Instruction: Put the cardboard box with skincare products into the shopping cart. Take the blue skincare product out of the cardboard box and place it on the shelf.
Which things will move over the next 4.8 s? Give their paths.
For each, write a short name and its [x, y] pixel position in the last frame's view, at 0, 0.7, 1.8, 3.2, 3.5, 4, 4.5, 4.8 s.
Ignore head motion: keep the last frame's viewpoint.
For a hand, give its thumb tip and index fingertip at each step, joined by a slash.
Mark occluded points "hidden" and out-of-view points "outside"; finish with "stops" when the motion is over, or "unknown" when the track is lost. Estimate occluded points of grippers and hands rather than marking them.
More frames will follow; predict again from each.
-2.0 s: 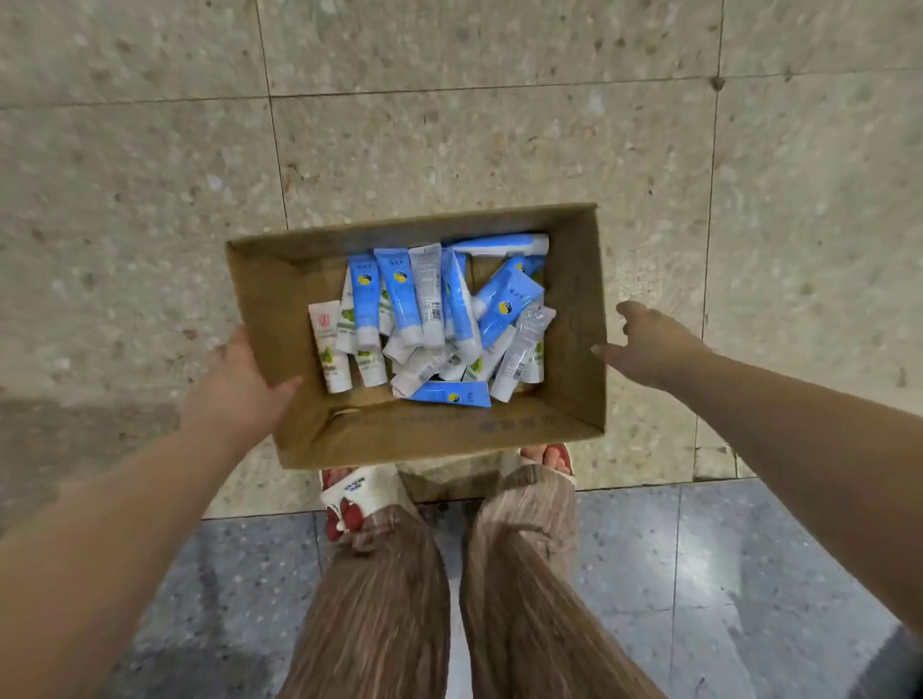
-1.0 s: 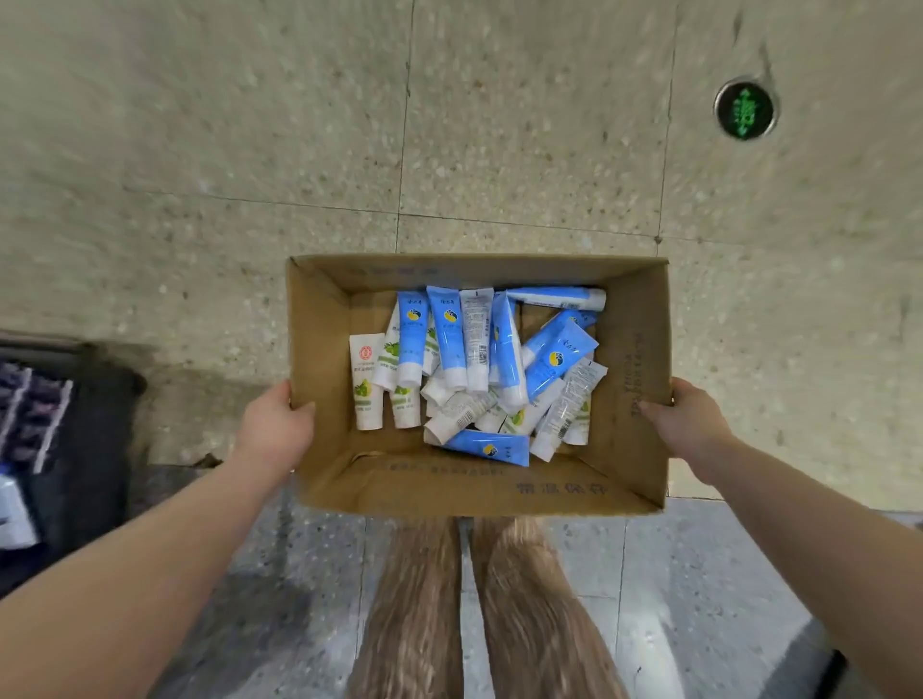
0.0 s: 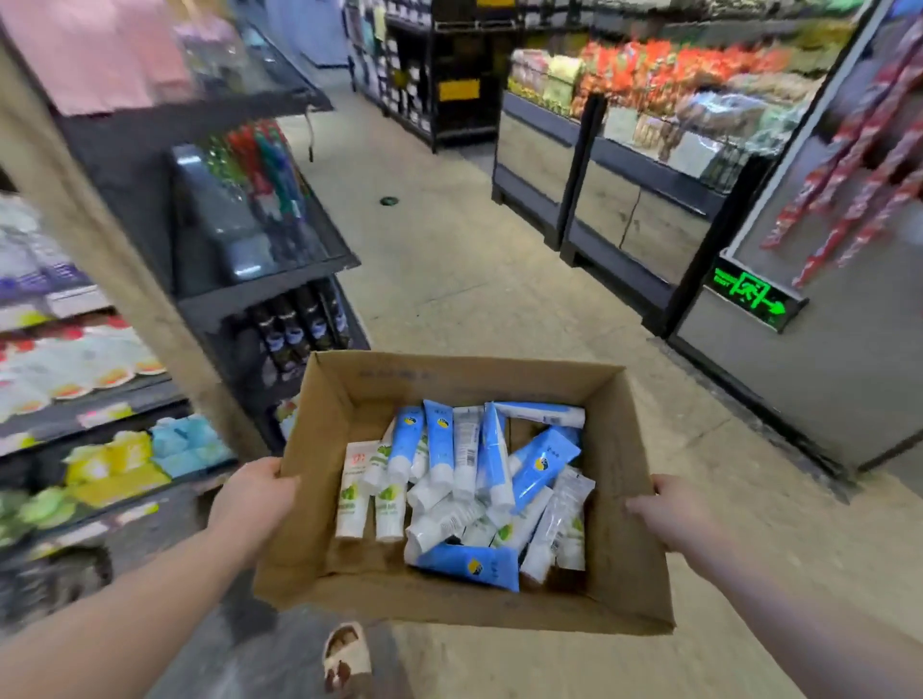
open cardboard box of skincare tubes: [466, 493] outside outside outside outside outside stops
blue skincare tube with white cap: [405, 442] [405, 442] [405, 442] [405, 442] [405, 442] [405, 442] outside outside
blue skincare tube with white cap: [496, 455] [496, 455] [496, 455] [496, 455] [496, 455] [496, 455] outside outside
left hand: [307, 470]/[304, 473] outside outside outside outside outside outside outside
right hand: [626, 507]/[627, 505] [29, 602]/[38, 593] outside outside outside outside outside outside

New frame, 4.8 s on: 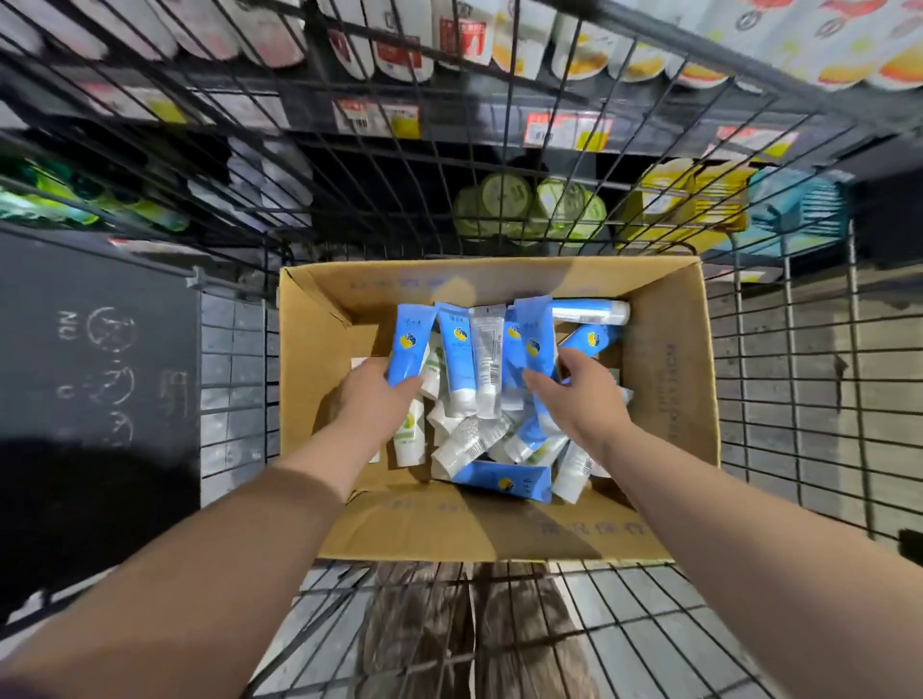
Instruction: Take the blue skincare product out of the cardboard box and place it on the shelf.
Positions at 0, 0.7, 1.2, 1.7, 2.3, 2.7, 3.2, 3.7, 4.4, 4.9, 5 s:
blue skincare tube with white cap: [408, 350] [228, 342] hidden hidden hidden hidden hidden hidden hidden hidden hidden
blue skincare tube with white cap: [537, 353] [656, 351] hidden hidden hidden hidden hidden hidden hidden hidden hidden
left hand: [417, 374]/[401, 369] [321, 455]/[267, 403] unknown
right hand: [525, 367]/[545, 386] [583, 427]/[587, 410] unknown

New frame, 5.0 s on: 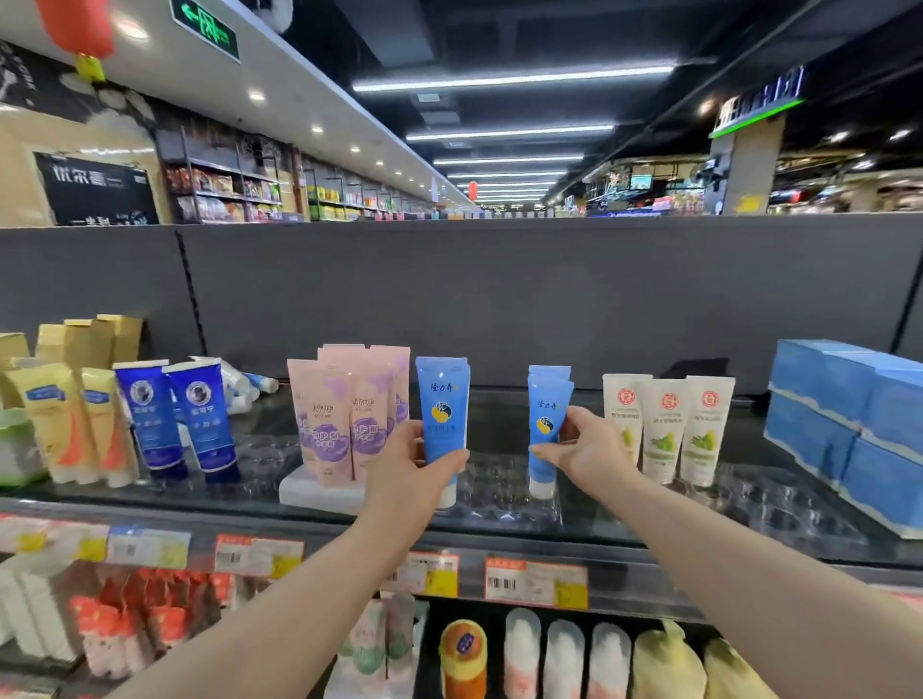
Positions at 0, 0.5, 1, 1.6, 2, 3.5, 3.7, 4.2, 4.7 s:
blue skincare tube with white cap: [443, 424] [450, 422] [496, 415] [496, 416] [494, 406] [483, 414] [481, 414] [462, 417] [462, 417]
left hand: [464, 445]/[448, 427] [476, 448]/[458, 431] [513, 447]/[494, 429] [496, 513]/[470, 466] [495, 512]/[467, 469] [493, 513]/[468, 472] [492, 511]/[467, 471] [487, 483]/[467, 412] [558, 569]/[548, 475]
right hand: [530, 446]/[541, 420] [544, 424]/[568, 403] [484, 377]/[486, 346] [484, 382]/[491, 373] [488, 374]/[495, 368] [481, 383]/[483, 368] [484, 373]/[484, 354] [523, 392]/[529, 341] [659, 544]/[670, 464]

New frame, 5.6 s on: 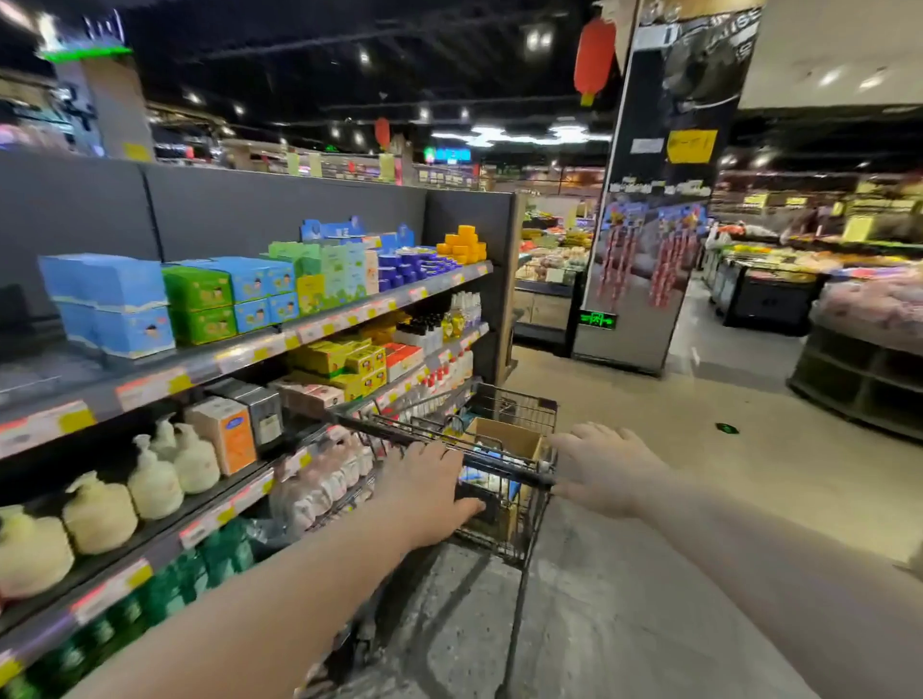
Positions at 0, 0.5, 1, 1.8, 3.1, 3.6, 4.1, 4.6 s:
blue skincare tube with white cap: hidden hidden hidden hidden [478, 447] [473, 477] [472, 470] [478, 453]
blue skincare tube with white cap: hidden hidden hidden hidden [501, 447] [498, 460] [498, 451] [496, 425]
left hand: [484, 494]/[459, 447] [587, 456]/[566, 433] [597, 424]/[580, 411] [568, 407]/[546, 403] [495, 448]/[479, 457] [478, 473]/[474, 489] [478, 473]/[471, 476] [482, 451]/[470, 461]
right hand: [547, 481]/[539, 431] [637, 452]/[636, 418] [630, 423]/[629, 403] [604, 391]/[591, 380] [509, 440]/[508, 444] [497, 465]/[501, 458] [497, 458]/[499, 452] [495, 431]/[491, 424]

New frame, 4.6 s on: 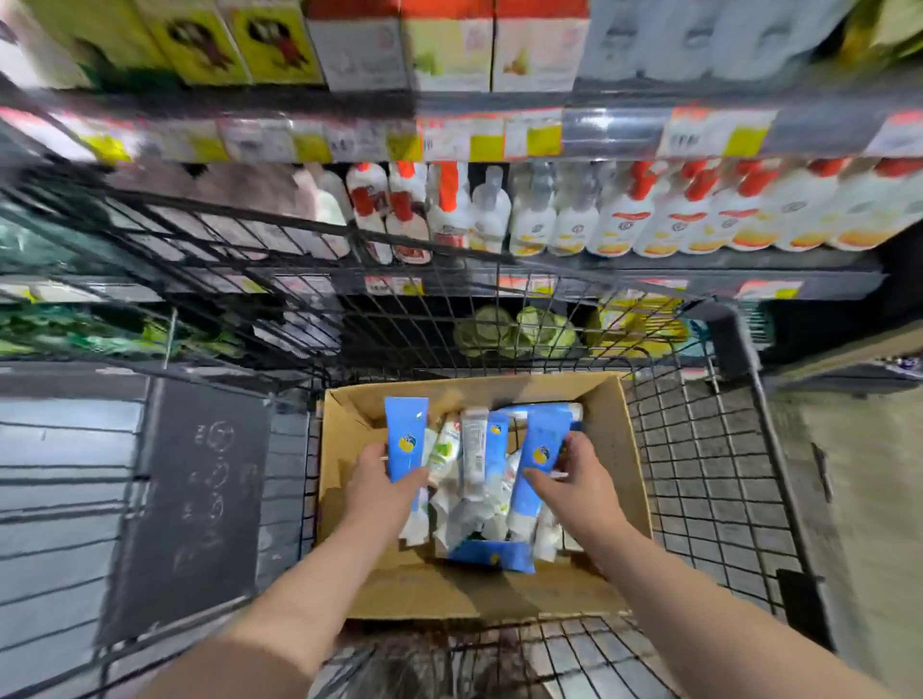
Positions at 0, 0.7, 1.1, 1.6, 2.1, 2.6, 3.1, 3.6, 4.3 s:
blue skincare tube with white cap: [408, 458] [165, 473] hidden hidden hidden hidden hidden hidden hidden
blue skincare tube with white cap: [538, 464] [409, 367] hidden hidden hidden hidden hidden hidden hidden
left hand: [424, 466]/[396, 445] [225, 470]/[167, 460] unknown
right hand: [524, 466]/[538, 445] [385, 366]/[405, 304] unknown

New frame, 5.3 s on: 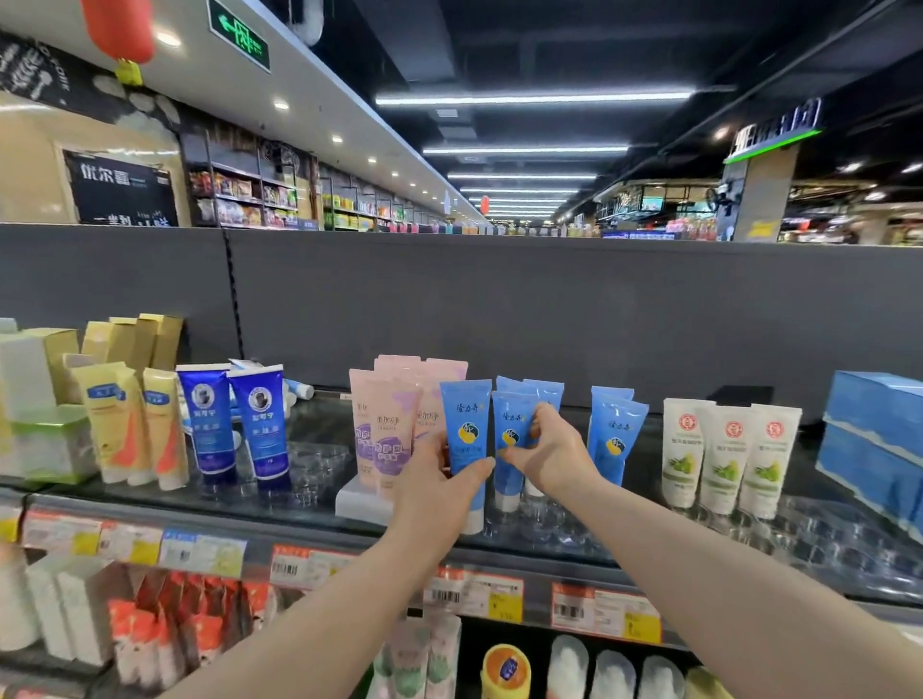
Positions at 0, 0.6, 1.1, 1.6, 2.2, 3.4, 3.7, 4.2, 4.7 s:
blue skincare tube with white cap: [467, 447] [503, 445] [524, 451] [510, 452] [503, 465] [495, 460] [495, 460] hidden hidden
blue skincare tube with white cap: [511, 448] [487, 416] [487, 416] [487, 416] [487, 416] hidden hidden hidden hidden
left hand: [490, 454]/[474, 430] [524, 454]/[514, 432] [532, 503]/[508, 471] [523, 573]/[501, 498] [516, 567]/[503, 504] [523, 587]/[528, 502] outside/[623, 627] unknown
right hand: [499, 446]/[519, 430] [538, 352]/[535, 360] [513, 417]/[529, 418] [504, 414]/[514, 415] [495, 424]/[502, 416] [601, 554]/[617, 465] outside/[758, 636] unknown

